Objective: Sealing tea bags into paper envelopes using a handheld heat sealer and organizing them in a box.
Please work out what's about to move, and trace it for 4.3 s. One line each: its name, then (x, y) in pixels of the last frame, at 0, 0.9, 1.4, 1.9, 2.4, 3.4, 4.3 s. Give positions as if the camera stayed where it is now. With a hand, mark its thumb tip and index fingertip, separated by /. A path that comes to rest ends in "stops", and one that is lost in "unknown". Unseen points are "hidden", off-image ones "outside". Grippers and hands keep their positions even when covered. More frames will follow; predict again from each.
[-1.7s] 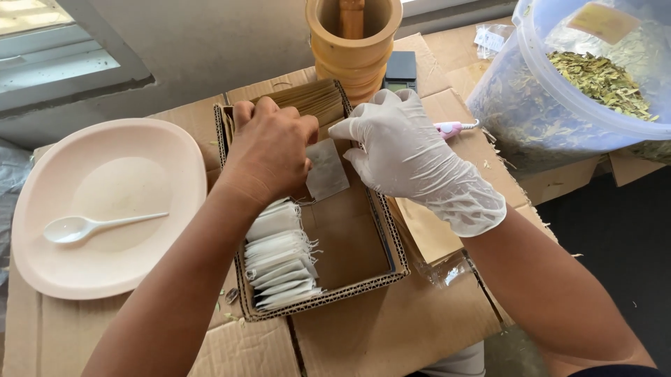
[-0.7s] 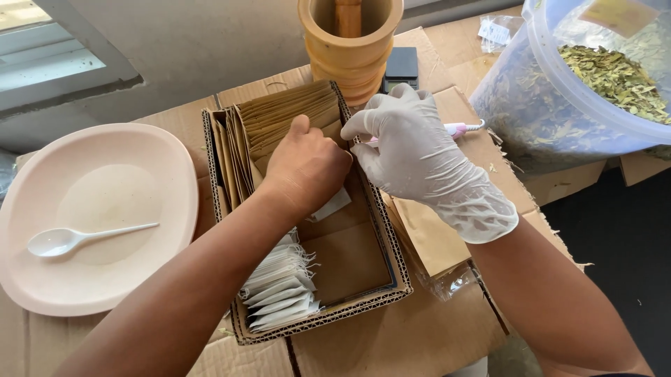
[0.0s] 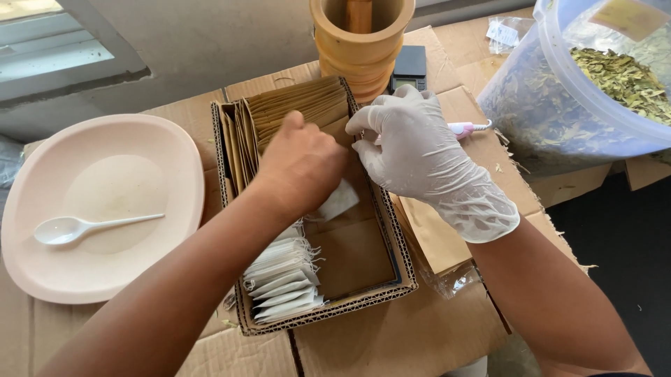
white tea bag with string: (335, 196) (314, 157) (307, 164) (309, 168) (308, 168) (309, 179) (305, 165)
left hand: (324, 159)/(321, 177) (293, 173)/(274, 137) (292, 171)/(288, 152) (290, 167)/(284, 156) (306, 168)/(295, 149) (299, 172)/(289, 171) (301, 163)/(292, 143)
right hand: (364, 141)/(348, 139) (324, 153)/(316, 130) (324, 152)/(300, 113) (314, 154)/(297, 132) (312, 163)/(295, 148) (324, 156)/(302, 127) (313, 146)/(305, 126)

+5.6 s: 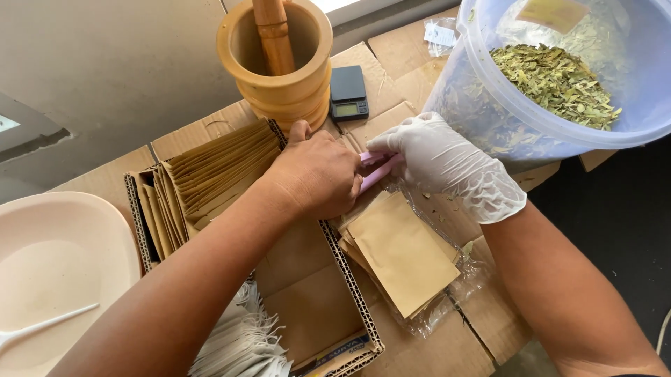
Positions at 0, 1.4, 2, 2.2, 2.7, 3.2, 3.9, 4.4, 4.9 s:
white tea bag with string: hidden (242, 232) (229, 237) (221, 247) (209, 233) (219, 233) (218, 248) (222, 245) (227, 248)
pink handheld heat sealer: (390, 163) (275, 235) (260, 215) (255, 214) (246, 221) (254, 222) (249, 231) (254, 229) (242, 239)
left hand: (360, 176)/(351, 182) (217, 240)/(207, 225) (205, 230)/(198, 234) (201, 236)/(192, 240) (207, 246)/(181, 221) (205, 238)/(193, 234) (216, 250)/(201, 256) (215, 246)/(204, 249) (211, 244)/(214, 224)
right hand: (400, 170)/(374, 151) (272, 253)/(241, 171) (265, 214)/(235, 171) (259, 207)/(235, 174) (244, 212)/(232, 177) (245, 211)/(238, 184) (245, 220)/(232, 191) (249, 219)/(234, 191) (231, 234)/(213, 198)

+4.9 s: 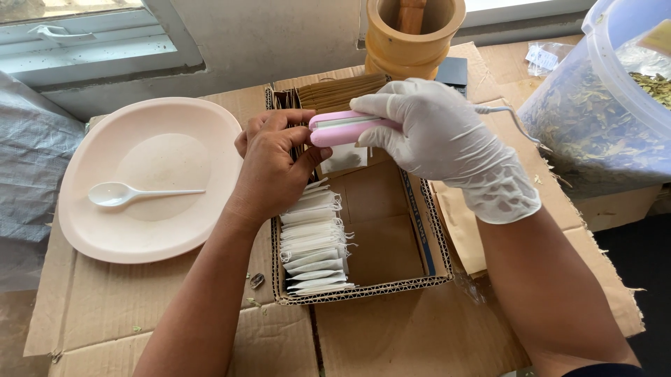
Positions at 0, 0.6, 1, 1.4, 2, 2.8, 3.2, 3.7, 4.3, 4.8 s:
left hand: (329, 149)/(333, 136) (331, 148)/(330, 133) (338, 150)/(329, 140) (334, 146)/(329, 128) (344, 155)/(320, 117) (336, 142)/(320, 122) (338, 144)/(319, 123) (335, 144)/(318, 125) stops
right hand: (359, 134)/(351, 104) (359, 134)/(353, 104) (364, 133)/(352, 111) (358, 131)/(352, 105) (361, 120)/(360, 111) (357, 125)/(357, 117) (353, 131)/(356, 121) (352, 132)/(353, 122) (356, 130)/(356, 116) (346, 131)/(344, 115)

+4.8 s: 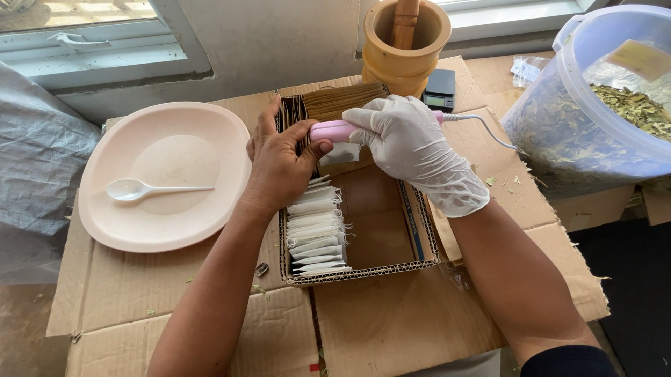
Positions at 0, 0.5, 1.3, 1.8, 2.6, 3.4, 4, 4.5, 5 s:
white tea bag with string: (340, 149) (345, 142) (348, 142) (353, 152) (356, 160) (362, 144) stops
pink handheld heat sealer: (374, 126) (383, 118) (387, 119) (388, 124) (386, 134) (402, 123) (479, 104) (493, 121) (491, 134)
left hand: (334, 142)/(320, 125) (333, 132)/(319, 103) (338, 135)/(326, 118) (345, 159)/(322, 104) (347, 166)/(326, 115) (346, 151)/(328, 106) (406, 132)/(405, 96) (436, 146)/(433, 124) (455, 194)/(433, 160)
right hand: (345, 134)/(343, 119) (354, 124)/(353, 108) (358, 125)/(356, 111) (356, 135)/(353, 122) (361, 146)/(351, 129) (383, 130)/(370, 102) (436, 129)/(437, 94) (458, 137)/(461, 109) (476, 130)/(473, 117)

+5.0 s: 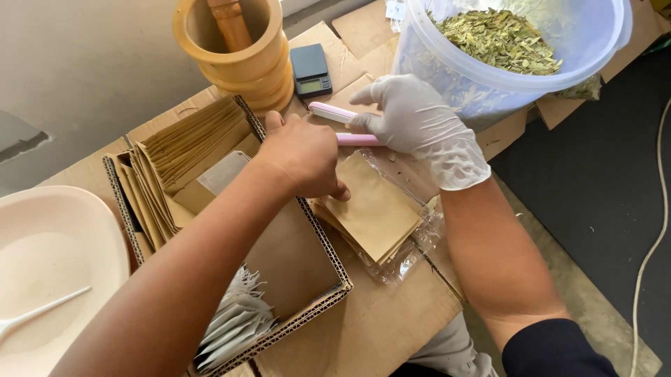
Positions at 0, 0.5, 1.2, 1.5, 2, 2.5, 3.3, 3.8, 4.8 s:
pink handheld heat sealer: (362, 126) (370, 142) stops
brown paper envelope: (369, 206) (365, 193) (348, 181) (344, 175) (340, 168) (332, 150) (214, 158) (195, 157) (198, 164)
left hand: (354, 196)/(323, 164) (349, 186)/(335, 179) (326, 164)/(323, 158) (321, 155)/(314, 150) (315, 134)/(317, 137) (316, 114)/(319, 119) (203, 238)/(65, 141) (217, 213)/(95, 141) (192, 219)/(71, 141)
right hand: (353, 118)/(347, 102) (372, 234)/(381, 188) (351, 214)/(357, 177) (341, 188)/(355, 144) (339, 183)/(350, 144) (338, 167)/(345, 150) (191, 171)/(158, 80) (170, 174)/(157, 87) (199, 164)/(149, 124)

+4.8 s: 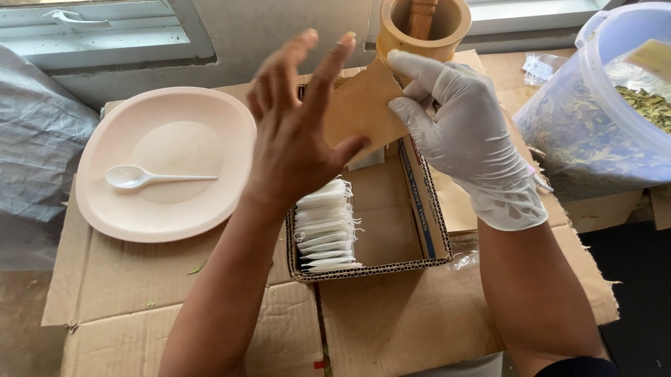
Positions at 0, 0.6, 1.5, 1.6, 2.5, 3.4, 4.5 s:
brown paper envelope: (362, 113) (367, 118) (363, 101) (366, 101) (372, 82) (368, 141) (366, 137)
left hand: (382, 138)/(345, 45) (398, 153)/(356, 66) (387, 145)/(328, 62) (377, 138)/(324, 61) (323, 97)/(311, 95) (387, 167)/(371, 110) (389, 167)/(352, 110)
right hand: (398, 102)/(390, 56) (385, 99)/(389, 49) (397, 90)/(408, 35) (399, 88)/(412, 32) (409, 75)/(430, 27) (363, 120)/(382, 49) (396, 118)/(378, 62)

